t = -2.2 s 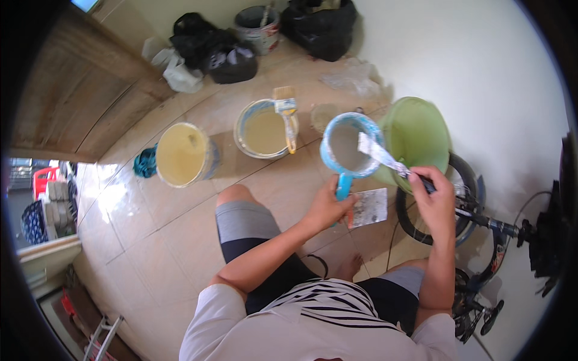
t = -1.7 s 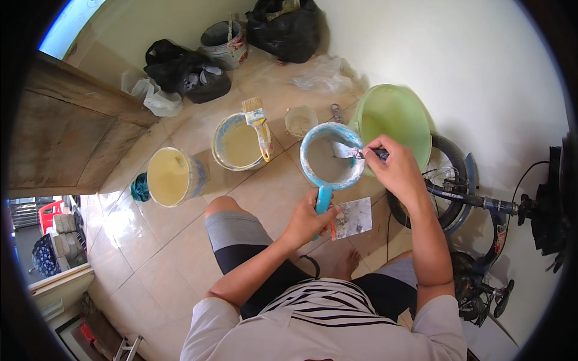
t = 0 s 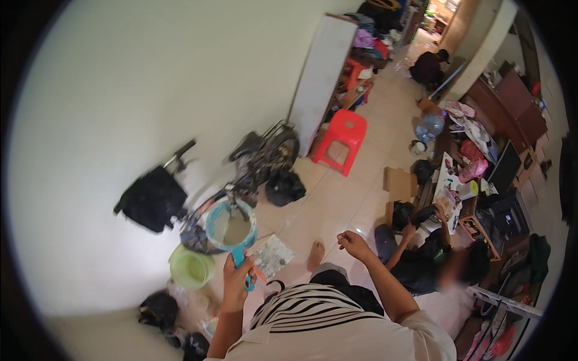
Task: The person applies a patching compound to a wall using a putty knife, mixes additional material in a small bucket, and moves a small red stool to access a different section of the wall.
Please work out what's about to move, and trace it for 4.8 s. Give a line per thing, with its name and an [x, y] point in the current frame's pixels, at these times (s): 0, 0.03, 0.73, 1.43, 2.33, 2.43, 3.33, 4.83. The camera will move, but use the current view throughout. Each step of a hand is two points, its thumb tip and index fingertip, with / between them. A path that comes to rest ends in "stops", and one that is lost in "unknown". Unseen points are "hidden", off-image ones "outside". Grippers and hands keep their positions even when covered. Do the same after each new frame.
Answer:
blue plastic dipper: [231, 227] [236, 221] [305, 140] [339, 98] [403, 50] [405, 47] [418, 35] [424, 28]
black-handled putty knife: [233, 207] [238, 202] [306, 124] [335, 90] [406, 47] [407, 43] [419, 33] [426, 27]
wide scraper with orange grip: [271, 257] [275, 252] [336, 169] [371, 119] [418, 66] [419, 62] [429, 45] [429, 34]
red plastic stool: [342, 138] [342, 138] [342, 138] [351, 133] [439, 50] [440, 39] [443, 10] [438, 19]
left hand: [251, 257]/[245, 253] [256, 252]/[250, 248] [322, 164]/[314, 163] [360, 112]/[353, 114] [412, 61]/[407, 61] [413, 57]/[409, 57] [425, 41]/[422, 42] [427, 31]/[425, 32]
right hand: [337, 238]/[337, 239] [341, 234]/[342, 235] [353, 169]/[359, 159] [350, 156]/[344, 134] [447, 64]/[443, 48] [452, 53]/[447, 37] [452, 8]/outside [440, 22]/[442, 16]

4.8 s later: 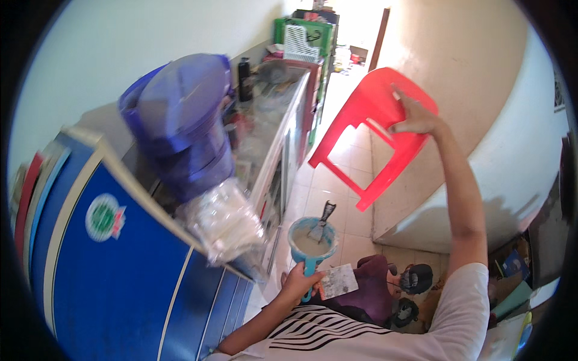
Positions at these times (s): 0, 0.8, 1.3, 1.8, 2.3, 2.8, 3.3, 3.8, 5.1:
blue plastic dipper: [312, 240] [301, 194] [300, 195] [299, 199] [298, 197] [297, 182] [309, 179] [308, 175] [327, 160]
black-handled putty knife: [322, 222] [308, 180] [309, 183] [306, 187] [306, 184] [310, 169] [325, 170] [325, 166] [340, 190]
wide scraper with orange grip: [337, 282] [319, 223] [313, 228] [311, 231] [310, 231] [299, 222] [296, 221] [297, 220] [292, 199]
red plastic stool: [377, 126] [367, 180] [362, 202] [369, 186] [363, 191] [292, 229] stops
left hand: [324, 273]/[317, 270] [307, 217]/[303, 215] [302, 220]/[299, 218] [300, 223]/[297, 221] [298, 223]/[296, 220] [290, 211]/[290, 207] [293, 206]/[294, 201] [292, 205]/[296, 199] [296, 185]/[302, 181]
right hand: [393, 131]/[393, 84] [362, 195]/[371, 168] [360, 224]/[364, 196] [371, 199]/[366, 185] [366, 206]/[365, 194] [330, 244]/[323, 239] [290, 241]/[292, 237] [301, 240]/[306, 240] [344, 215]/[342, 214]

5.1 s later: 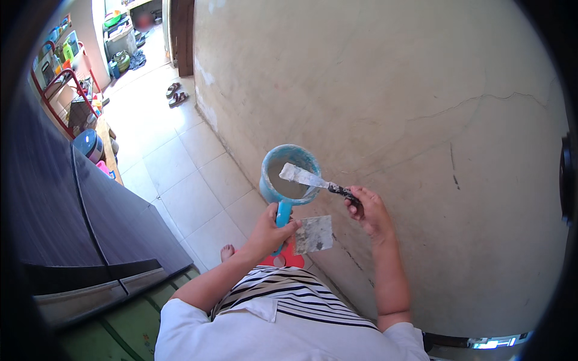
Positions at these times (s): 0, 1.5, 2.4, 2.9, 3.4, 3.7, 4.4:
black-handled putty knife: [322, 183] [446, 149] [447, 152] [443, 159] [449, 173] [438, 152] [447, 152]
right hand: [355, 188]/[348, 191] [459, 180]/[460, 173] [461, 182]/[462, 175] [457, 190]/[457, 184] [459, 199]/[463, 186] [457, 182]/[457, 166] [468, 186]/[466, 170]

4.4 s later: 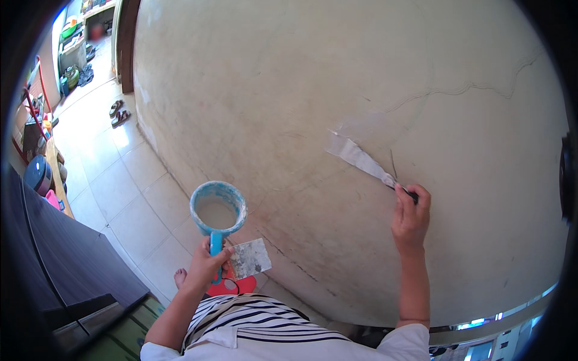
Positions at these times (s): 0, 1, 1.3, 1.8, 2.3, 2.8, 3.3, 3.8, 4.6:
black-handled putty knife: [376, 170] [351, 194] [345, 205] [328, 204] [313, 216] [249, 208] [241, 213] [253, 219] [305, 218]
right hand: [401, 199]/[397, 186] [362, 223]/[363, 210] [355, 231]/[359, 218] [332, 229]/[338, 218] [323, 236]/[325, 223] [269, 217]/[268, 208] [252, 218]/[249, 210] [273, 234]/[271, 224] [311, 236]/[316, 229]

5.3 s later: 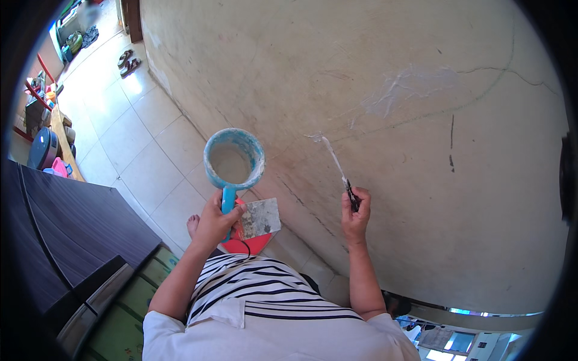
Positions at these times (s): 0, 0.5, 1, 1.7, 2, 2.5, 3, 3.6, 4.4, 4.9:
blue plastic dipper: [234, 161] [233, 161] [235, 160] [234, 158] [234, 158] [235, 158] [240, 157] [246, 154] [249, 153] [250, 153]
black-handled putty knife: [341, 173] [342, 159] [350, 164] [356, 170] [361, 166] [355, 151] [377, 147] [253, 154] [277, 164] [287, 166]
right hand: [345, 196]/[351, 191] [349, 182]/[355, 170] [354, 187]/[361, 175] [357, 194]/[363, 182] [368, 192]/[372, 176] [379, 176]/[375, 158] [395, 175]/[393, 156] [266, 165]/[267, 154] [299, 181]/[296, 165] [299, 192]/[307, 177]

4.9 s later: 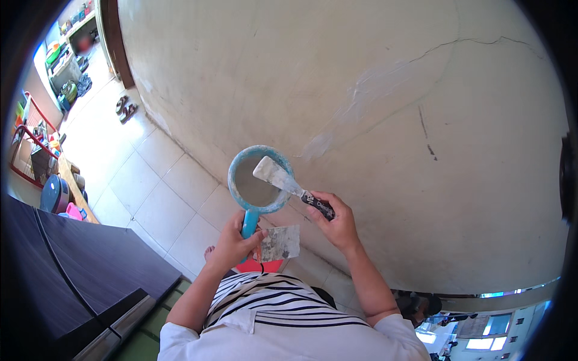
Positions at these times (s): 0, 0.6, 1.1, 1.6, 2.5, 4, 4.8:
black-handled putty knife: [294, 188] [340, 168] [427, 117] [431, 135] [448, 106] [491, 100] [529, 96]
right hand: [309, 209]/[314, 195] [348, 195]/[356, 183] [442, 152]/[430, 154] [443, 160]/[432, 160] [464, 145]/[450, 145] [509, 149]/[507, 120] [548, 149]/[546, 120]

